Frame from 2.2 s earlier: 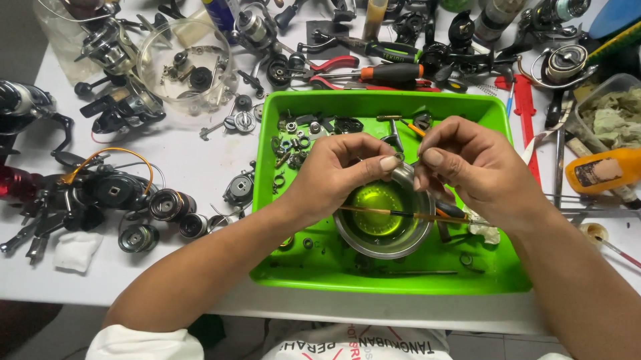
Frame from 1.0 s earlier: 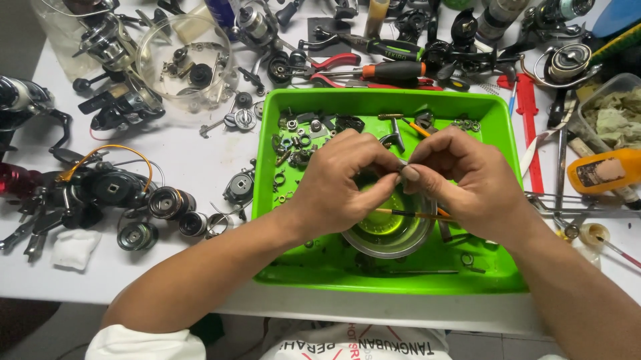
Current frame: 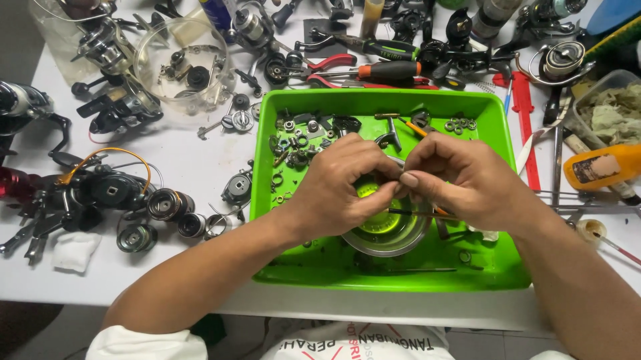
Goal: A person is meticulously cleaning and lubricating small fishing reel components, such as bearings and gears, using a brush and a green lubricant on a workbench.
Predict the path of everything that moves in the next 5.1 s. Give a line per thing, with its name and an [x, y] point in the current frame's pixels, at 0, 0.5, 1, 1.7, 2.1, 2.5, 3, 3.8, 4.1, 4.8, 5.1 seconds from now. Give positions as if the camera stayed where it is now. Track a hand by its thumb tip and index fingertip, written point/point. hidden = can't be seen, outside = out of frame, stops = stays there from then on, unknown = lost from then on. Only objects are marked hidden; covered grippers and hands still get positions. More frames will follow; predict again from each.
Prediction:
thin wooden-handled brush: [415, 213] [415, 213] [415, 213] [415, 213] [415, 213] [415, 213] [415, 213] [464, 157] [479, 155] [475, 159] [465, 157]
small metal bearing: [402, 174] [402, 176] [402, 177] [405, 174] [400, 172] [396, 179] [387, 187] [374, 198] [374, 198] [376, 205] [364, 207]
left hand: [402, 184]/[397, 179] [402, 186]/[396, 182] [400, 185]/[397, 181] [400, 183]/[398, 179] [398, 178]/[396, 172] [394, 187]/[391, 180] [377, 159]/[366, 166] [312, 90]/[331, 95] [362, 135]/[363, 133] [371, 163]/[375, 158] [366, 163]/[374, 152]
right hand: [407, 184]/[408, 179] [406, 185]/[411, 182] [405, 185]/[410, 181] [416, 179]/[412, 174] [429, 170]/[431, 162] [401, 184]/[406, 173] [395, 189]/[396, 176] [463, 172]/[465, 165] [444, 172]/[434, 165] [421, 190]/[411, 181] [420, 185]/[408, 180]

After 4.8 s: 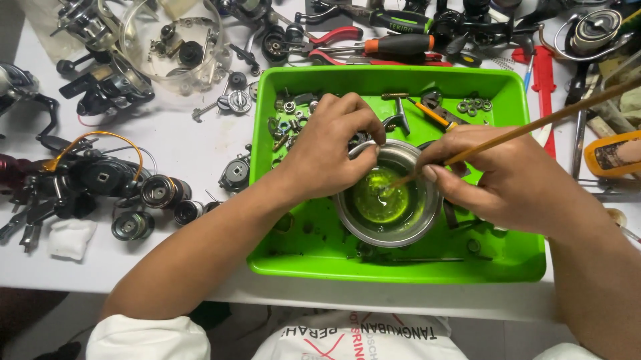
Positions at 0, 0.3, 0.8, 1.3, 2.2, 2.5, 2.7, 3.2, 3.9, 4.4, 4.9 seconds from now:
thin wooden-handled brush: [493, 143] [481, 141] [463, 139] [460, 141] [481, 151] [499, 146] [512, 144] [532, 141] [530, 146] [531, 142] [514, 120]
small metal bearing: [381, 192] [368, 194] [349, 202] [339, 202] [353, 183] [374, 168] [382, 167] [386, 144] [386, 139] [385, 139] [376, 126]
left hand: [376, 147]/[380, 141] [370, 147]/[379, 135] [355, 139]/[360, 134] [335, 205]/[346, 192] [348, 193]/[352, 183] [374, 178]/[380, 167] [384, 182]/[391, 163] [385, 161]/[384, 139] [384, 154]/[385, 133] [383, 155]/[386, 133] [374, 138]/[374, 120]
right hand: [430, 177]/[419, 167] [429, 171]/[416, 166] [427, 163]/[406, 163] [435, 158]/[414, 157] [446, 161]/[426, 156] [456, 157]/[449, 140] [465, 153]/[454, 142] [478, 144]/[485, 144] [486, 142]/[485, 169] [472, 144]/[470, 144] [576, 115]/[521, 143]

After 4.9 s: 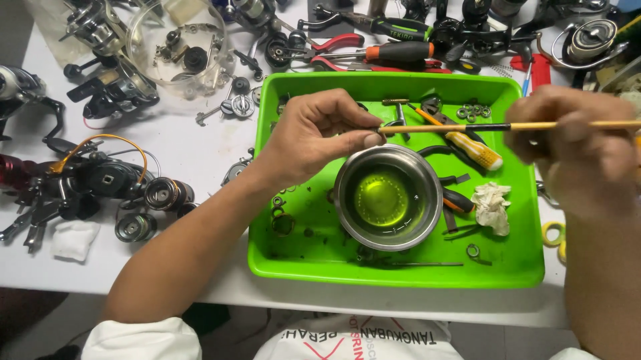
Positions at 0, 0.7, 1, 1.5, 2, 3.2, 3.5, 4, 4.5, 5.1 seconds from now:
thin wooden-handled brush: [513, 127] [496, 97] [499, 105] [504, 116] [509, 120] [511, 129] [512, 136] [516, 132] [508, 150] [509, 148]
small metal bearing: [379, 131] [360, 107] [362, 112] [368, 122] [378, 133] [383, 144] [384, 147] [385, 148] [386, 150] [387, 154]
left hand: [376, 142]/[377, 125] [363, 123]/[362, 100] [365, 126]/[363, 106] [372, 132]/[376, 119] [375, 136]/[381, 139] [381, 149]/[389, 148] [383, 153]/[387, 151] [383, 152]/[392, 150] [383, 151]/[393, 158] [387, 159]/[390, 160]
right hand: [573, 122]/[520, 149] [598, 90]/[595, 91] [618, 101]/[599, 101] [592, 108]/[578, 113] [564, 117]/[566, 117] [518, 131]/[514, 124] [515, 138]/[510, 133] [520, 123]/[515, 159] [493, 151]/[496, 152] [487, 146]/[505, 169]

